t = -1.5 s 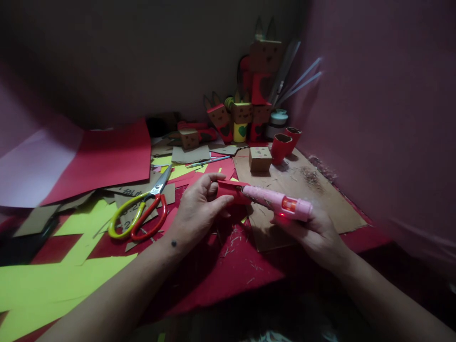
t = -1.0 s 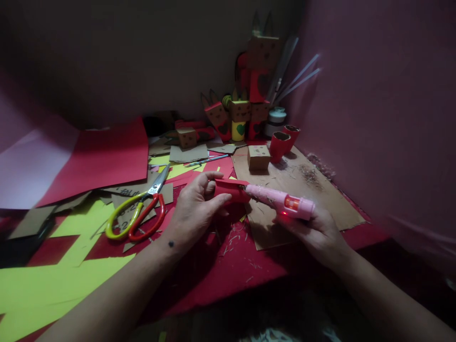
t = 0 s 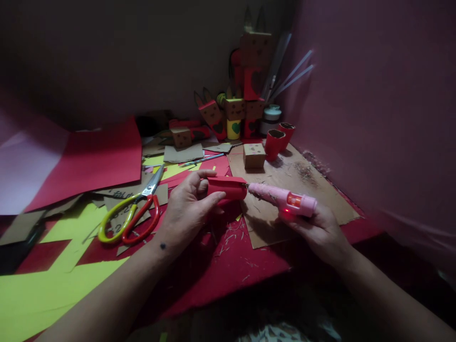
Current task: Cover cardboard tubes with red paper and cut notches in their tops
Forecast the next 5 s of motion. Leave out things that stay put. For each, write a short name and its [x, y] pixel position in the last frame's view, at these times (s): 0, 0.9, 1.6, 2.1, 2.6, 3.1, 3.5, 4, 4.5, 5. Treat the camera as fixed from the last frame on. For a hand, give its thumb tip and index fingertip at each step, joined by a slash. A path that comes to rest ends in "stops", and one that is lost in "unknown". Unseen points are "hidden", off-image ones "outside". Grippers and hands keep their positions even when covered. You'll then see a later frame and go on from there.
pink hot glue gun: [289, 202] [293, 201] [307, 186] [311, 180] [316, 184] stops

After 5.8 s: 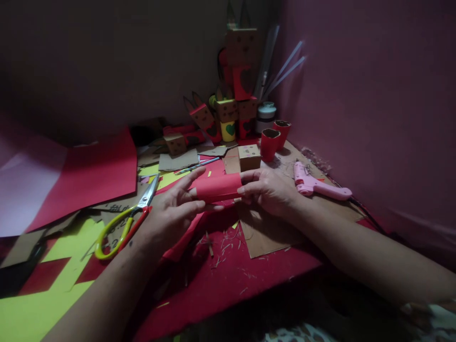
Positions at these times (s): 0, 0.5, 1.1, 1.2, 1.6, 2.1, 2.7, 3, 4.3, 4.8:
red paper-covered cardboard tube: [218, 188] [219, 189] [211, 193] [209, 193] [215, 188] [222, 191] [223, 189] [228, 178] [230, 180] [234, 182]
scissors with red and yellow handles: [133, 217] [133, 217] [133, 217] [133, 217] [133, 217] [133, 217] [133, 217] [133, 217] hidden [198, 223]
left hand: [214, 199]/[207, 169] [218, 199]/[209, 171] [221, 198]/[203, 173] [219, 197]/[201, 172] [218, 201]/[200, 171] [216, 199]/[200, 174] [213, 196]/[199, 172] [196, 189]/[180, 163] unknown
right hand: [238, 195]/[229, 187] [230, 199]/[223, 187] [228, 205]/[221, 198] [228, 204]/[223, 198] [229, 193]/[232, 195] [224, 201]/[218, 190] [225, 205]/[221, 194] [231, 189]/[226, 182] [238, 185]/[233, 177] [239, 184]/[236, 177]

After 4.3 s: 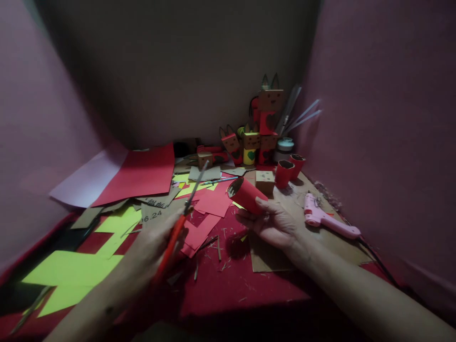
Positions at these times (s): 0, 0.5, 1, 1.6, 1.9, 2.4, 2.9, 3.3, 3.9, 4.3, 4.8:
red paper-covered cardboard tube: [247, 196] [250, 198] [249, 198] [247, 197] [245, 199] [235, 214] [249, 198] [247, 201] [246, 201] [247, 199] [251, 198]
scissors with red and yellow handles: hidden [213, 229] [210, 229] [203, 229] [194, 216] [201, 203] [201, 234] [206, 236] [206, 237] stops
right hand: [254, 200]/[250, 194] [255, 200]/[253, 195] [254, 201]/[249, 197] [252, 200]/[248, 195] [248, 211]/[241, 203] [248, 213]/[235, 210] [258, 199]/[251, 194] [256, 201]/[252, 195] [258, 199]/[250, 197] [256, 201]/[249, 195] [255, 202]/[250, 197]

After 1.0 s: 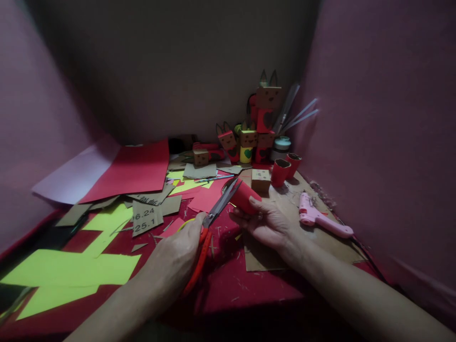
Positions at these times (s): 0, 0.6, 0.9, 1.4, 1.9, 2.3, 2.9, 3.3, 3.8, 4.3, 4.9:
red paper-covered cardboard tube: [244, 197] [242, 195] [240, 198] [229, 213] [244, 197] [242, 200] [241, 200] [242, 197] [246, 197] [245, 197] [236, 197]
scissors with red and yellow handles: [204, 228] [197, 228] [188, 214] [195, 201] [194, 233] [199, 235] [200, 235] [200, 238] [203, 237] [207, 236] [187, 218]
left hand: [199, 243]/[208, 218] [204, 243]/[208, 221] [208, 205]/[210, 210] [213, 205]/[211, 199] [191, 249]/[201, 212] [195, 244]/[207, 213] [185, 246]/[202, 219] [195, 255]/[206, 227] [196, 255]/[203, 218] [207, 261]/[214, 224] [198, 226]/[199, 214]
right hand: [249, 200]/[245, 195] [247, 199]/[243, 194] [243, 210]/[236, 202] [242, 212]/[229, 209] [253, 198]/[246, 193] [251, 200]/[247, 194] [253, 198]/[245, 195] [251, 200]/[244, 194] [250, 201]/[245, 196] [246, 203]/[242, 196] [249, 200]/[238, 198]

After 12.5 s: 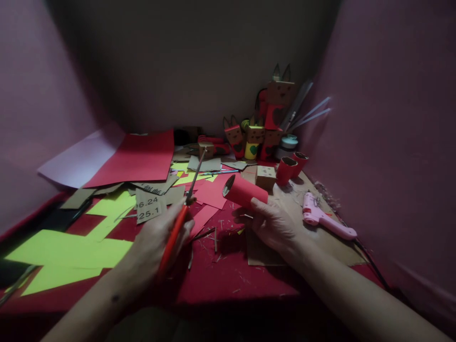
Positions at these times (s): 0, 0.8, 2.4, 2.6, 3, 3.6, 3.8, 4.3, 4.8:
red paper-covered cardboard tube: [245, 194] [249, 193] [238, 202] [237, 199] [239, 185] [247, 195] [247, 202] [243, 203] [231, 190]
scissors with red and yellow handles: [184, 211] [212, 224] [175, 197] [168, 203] stops
left hand: [193, 222]/[195, 212] [207, 238]/[217, 210] [204, 190]/[203, 178] [239, 211]/[240, 186] [244, 202]/[247, 180] [236, 201]/[246, 187] [237, 203]/[242, 204] [238, 209]/[238, 215] [224, 190]/[225, 189]
right hand: [250, 200]/[243, 194] [250, 198]/[243, 192] [239, 206]/[235, 200] [234, 208]/[233, 205] [235, 202]/[244, 162] [236, 210]/[232, 190] [233, 225]/[231, 202] [229, 222]/[233, 206] [280, 168]/[266, 174]

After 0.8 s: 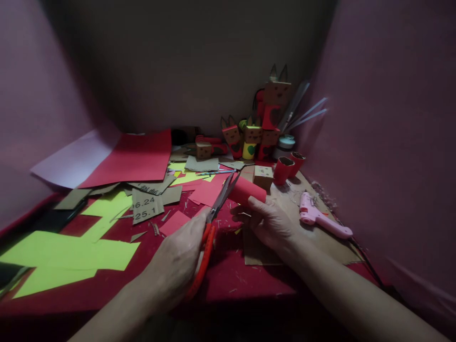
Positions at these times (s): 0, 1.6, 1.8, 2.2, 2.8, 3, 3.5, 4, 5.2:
red paper-covered cardboard tube: [246, 193] [235, 202] [233, 198] [236, 185] [244, 195] [244, 201] [240, 203] [228, 189] [258, 184]
scissors with red and yellow handles: [209, 224] [172, 197] [164, 203] stops
left hand: [204, 238]/[214, 210] [201, 190]/[200, 177] [235, 210]/[237, 186] [241, 202]/[244, 180] [233, 201]/[243, 187] [234, 203]/[239, 203] [235, 209]/[235, 215] [221, 190]/[222, 189] [243, 209]/[243, 219]
right hand: [247, 198]/[240, 192] [236, 206]/[232, 200] [230, 208]/[230, 205] [232, 202]/[241, 162] [233, 210]/[229, 190] [229, 225]/[228, 202] [226, 222]/[230, 206] [277, 168]/[263, 174] [229, 219]/[250, 228]

